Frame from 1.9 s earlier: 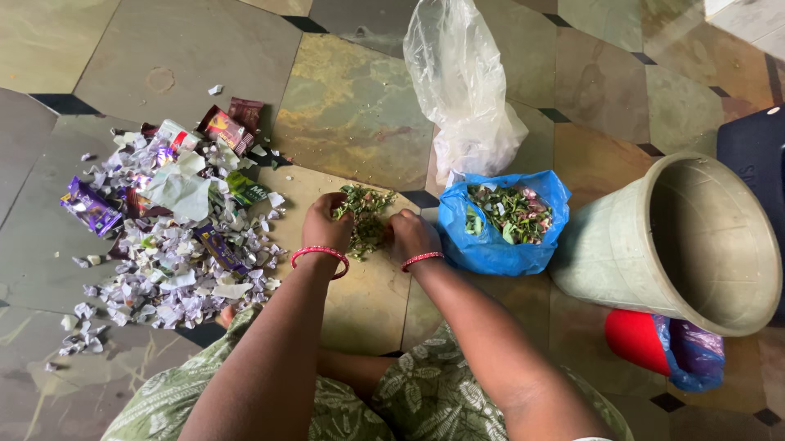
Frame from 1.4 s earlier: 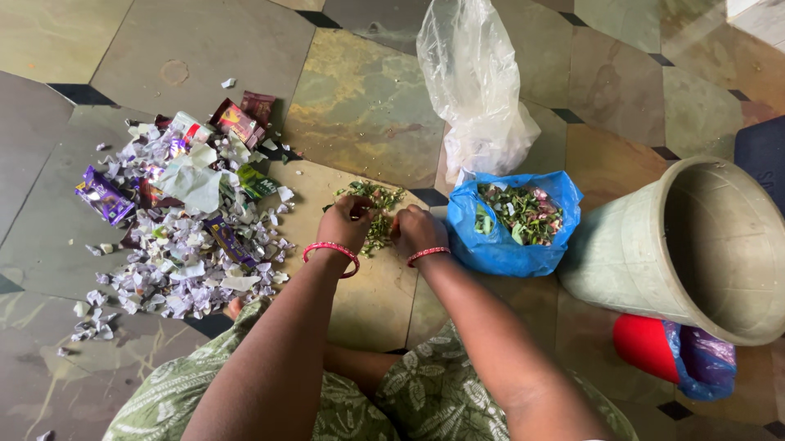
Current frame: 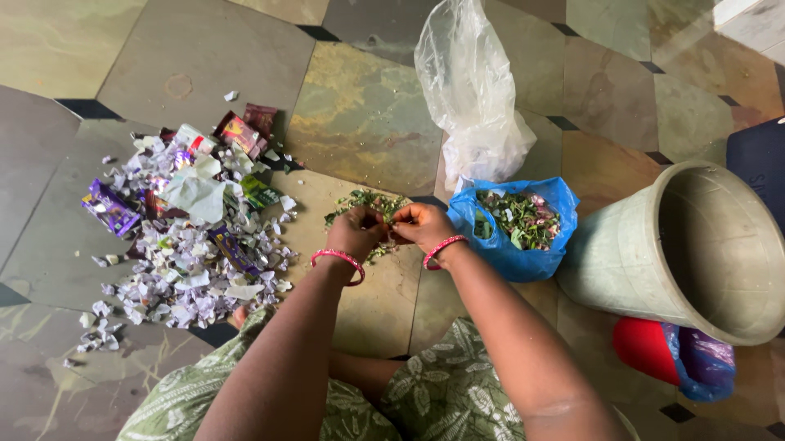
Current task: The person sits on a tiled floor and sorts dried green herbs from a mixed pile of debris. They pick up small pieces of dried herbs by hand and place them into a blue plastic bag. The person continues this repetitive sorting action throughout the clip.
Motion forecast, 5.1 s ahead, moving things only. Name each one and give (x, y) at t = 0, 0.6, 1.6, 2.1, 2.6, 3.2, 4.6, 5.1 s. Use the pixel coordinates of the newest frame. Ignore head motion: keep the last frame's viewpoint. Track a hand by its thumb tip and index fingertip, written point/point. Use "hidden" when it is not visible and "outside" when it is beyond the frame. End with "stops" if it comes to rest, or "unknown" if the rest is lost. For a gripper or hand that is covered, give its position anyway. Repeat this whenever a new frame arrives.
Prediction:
small pile of dried green herbs: (370, 218) (370, 218) (370, 218) (351, 235) (377, 241) (379, 233) (425, 191) (425, 191)
left hand: (384, 227)/(383, 221) (379, 218)/(375, 212) (326, 183)/(324, 179) (352, 229)/(327, 217) (360, 238)/(345, 214) (376, 235)/(354, 214) (391, 160)/(377, 132) (453, 164)/(442, 140)
right hand: (396, 226)/(394, 221) (428, 206)/(430, 198) (433, 192)/(430, 185) (357, 228)/(346, 199) (393, 213)/(405, 180) (401, 224)/(401, 209) (487, 183)/(494, 156) (513, 197)/(518, 169)

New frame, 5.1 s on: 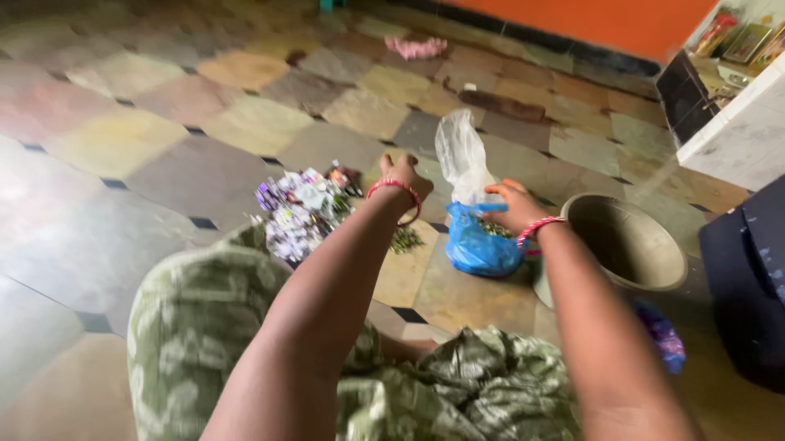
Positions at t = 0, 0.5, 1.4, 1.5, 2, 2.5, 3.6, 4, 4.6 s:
small pile of dried green herbs: (404, 239) (404, 239) (414, 242) (424, 245) (363, 267) (363, 267) (363, 267) (354, 261) (347, 263)
left hand: (425, 187)/(413, 163) (399, 215)/(389, 199) (396, 220)/(395, 209) (413, 223)/(415, 216) (424, 240)/(423, 234) (357, 246)/(356, 231) (340, 245)/(338, 234) (322, 242)/(318, 232) (309, 247)/(309, 233)
right hand: (486, 215)/(489, 188) (439, 228)/(439, 205) (426, 240)/(423, 234) (437, 236)/(436, 231) (435, 245)/(431, 238) (440, 211)/(441, 208) (407, 235)/(403, 228) (388, 268)/(377, 247) (367, 279)/(364, 260)

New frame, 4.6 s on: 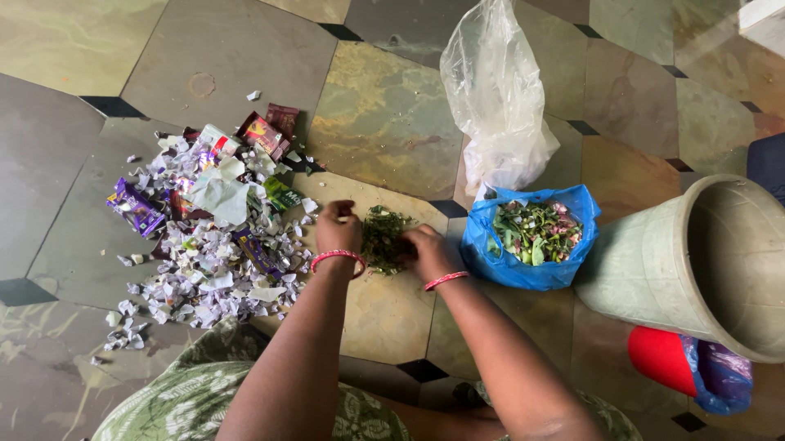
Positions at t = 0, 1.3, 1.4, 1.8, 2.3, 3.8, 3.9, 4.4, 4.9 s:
left hand: (350, 218)/(350, 204) (386, 218)/(388, 217) (367, 195)/(366, 193) (362, 197)/(358, 189) (391, 219)/(391, 207) (354, 205)/(354, 196) (363, 207)/(362, 197) (384, 202)/(386, 190) (380, 200)/(381, 191)
right hand: (404, 257)/(403, 238) (404, 230)/(400, 221) (398, 224)/(383, 228) (373, 262)/(374, 259) (418, 218)/(414, 209) (433, 243)/(421, 240) (432, 246)/(419, 241) (399, 247)/(390, 243) (389, 245)/(389, 243)

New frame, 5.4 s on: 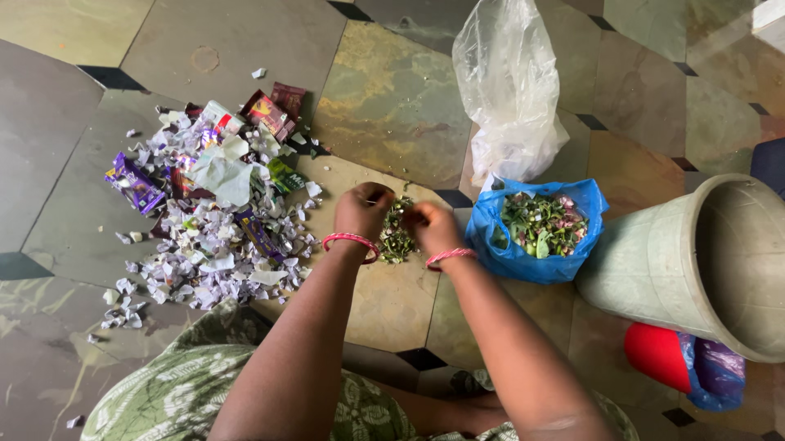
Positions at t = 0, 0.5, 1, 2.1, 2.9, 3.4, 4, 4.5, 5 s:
left hand: (389, 198)/(388, 194) (385, 188)/(383, 184) (405, 203)/(406, 201) (359, 197)/(354, 188) (332, 183)/(329, 173) (414, 207)/(419, 196) (406, 199)/(410, 192) (407, 208)/(410, 197) (384, 186)/(389, 181)
right hand: (407, 221)/(404, 216) (402, 232)/(404, 231) (425, 206)/(421, 198) (414, 231)/(404, 215) (433, 233)/(425, 232) (414, 236)/(416, 234) (416, 237)/(418, 224) (420, 215)/(420, 213) (433, 216)/(431, 202)

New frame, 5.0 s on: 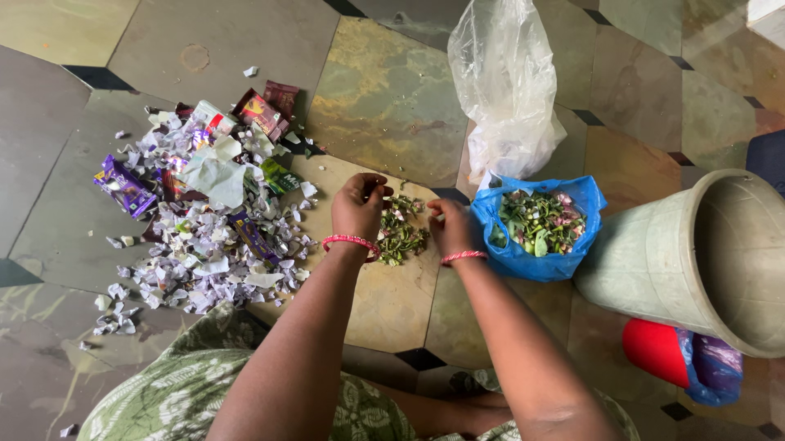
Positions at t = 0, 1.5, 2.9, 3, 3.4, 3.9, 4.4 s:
left hand: (380, 187)/(385, 182) (402, 214)/(401, 194) (376, 199)/(374, 188) (377, 200)/(375, 190) (392, 210)/(392, 204) (386, 193)/(385, 192) (374, 187)/(374, 185)
right hand: (430, 216)/(428, 202) (436, 204)/(437, 199) (427, 226)/(412, 210) (424, 225)/(414, 217) (416, 211)/(413, 205) (421, 225)/(414, 219) (416, 236)/(413, 230)

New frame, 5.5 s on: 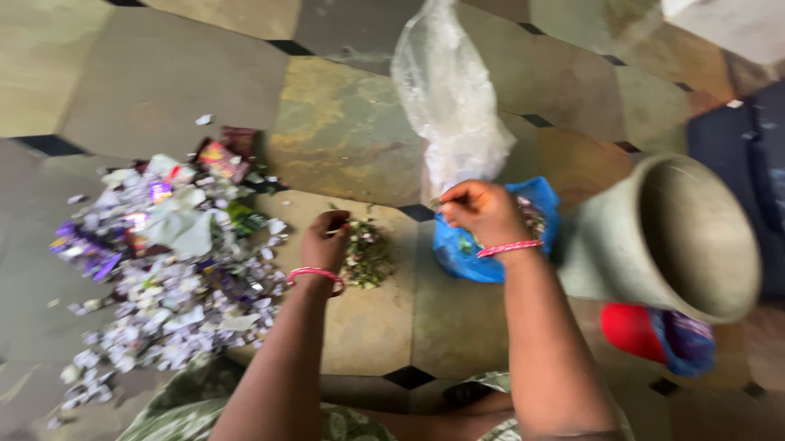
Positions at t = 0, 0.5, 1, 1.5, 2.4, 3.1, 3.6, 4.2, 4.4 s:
small pile of dried green herbs: (365, 252) (365, 252) (365, 252) (365, 252) (362, 234) (362, 235) (360, 241) stops
left hand: (348, 223)/(346, 212) (348, 225)/(347, 218) (340, 223)/(338, 213) (338, 202)/(341, 186) (339, 261)/(334, 255) (370, 241)/(369, 222) (348, 217)/(347, 211) (350, 224)/(346, 216) (351, 227)/(349, 215)
right hand: (446, 209)/(444, 203) (518, 216)/(498, 216) (485, 186)/(477, 182) (389, 278)/(375, 283) (403, 239)/(393, 227) (380, 231)/(379, 228) (376, 242)/(373, 234) (376, 253)/(376, 245) (377, 255)/(375, 247)

